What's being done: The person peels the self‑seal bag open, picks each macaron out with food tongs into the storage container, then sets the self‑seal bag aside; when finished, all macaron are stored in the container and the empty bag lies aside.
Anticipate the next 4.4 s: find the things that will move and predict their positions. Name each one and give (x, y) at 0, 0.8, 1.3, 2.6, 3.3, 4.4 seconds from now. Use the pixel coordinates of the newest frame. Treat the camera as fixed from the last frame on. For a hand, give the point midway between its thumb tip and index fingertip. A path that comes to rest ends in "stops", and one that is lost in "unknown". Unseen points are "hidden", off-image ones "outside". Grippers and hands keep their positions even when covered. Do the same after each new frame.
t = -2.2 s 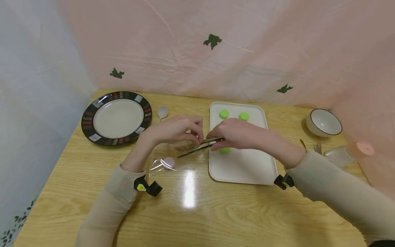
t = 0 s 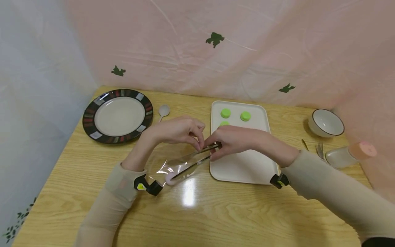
metal food tongs: (195, 159) (190, 160) (187, 161) (206, 148) (261, 147) hidden
pink macaron: (171, 178) (165, 174) (163, 177) (179, 161) (228, 149) hidden
right hand: (209, 156) (205, 158) (204, 159) (220, 151) (274, 151) unknown

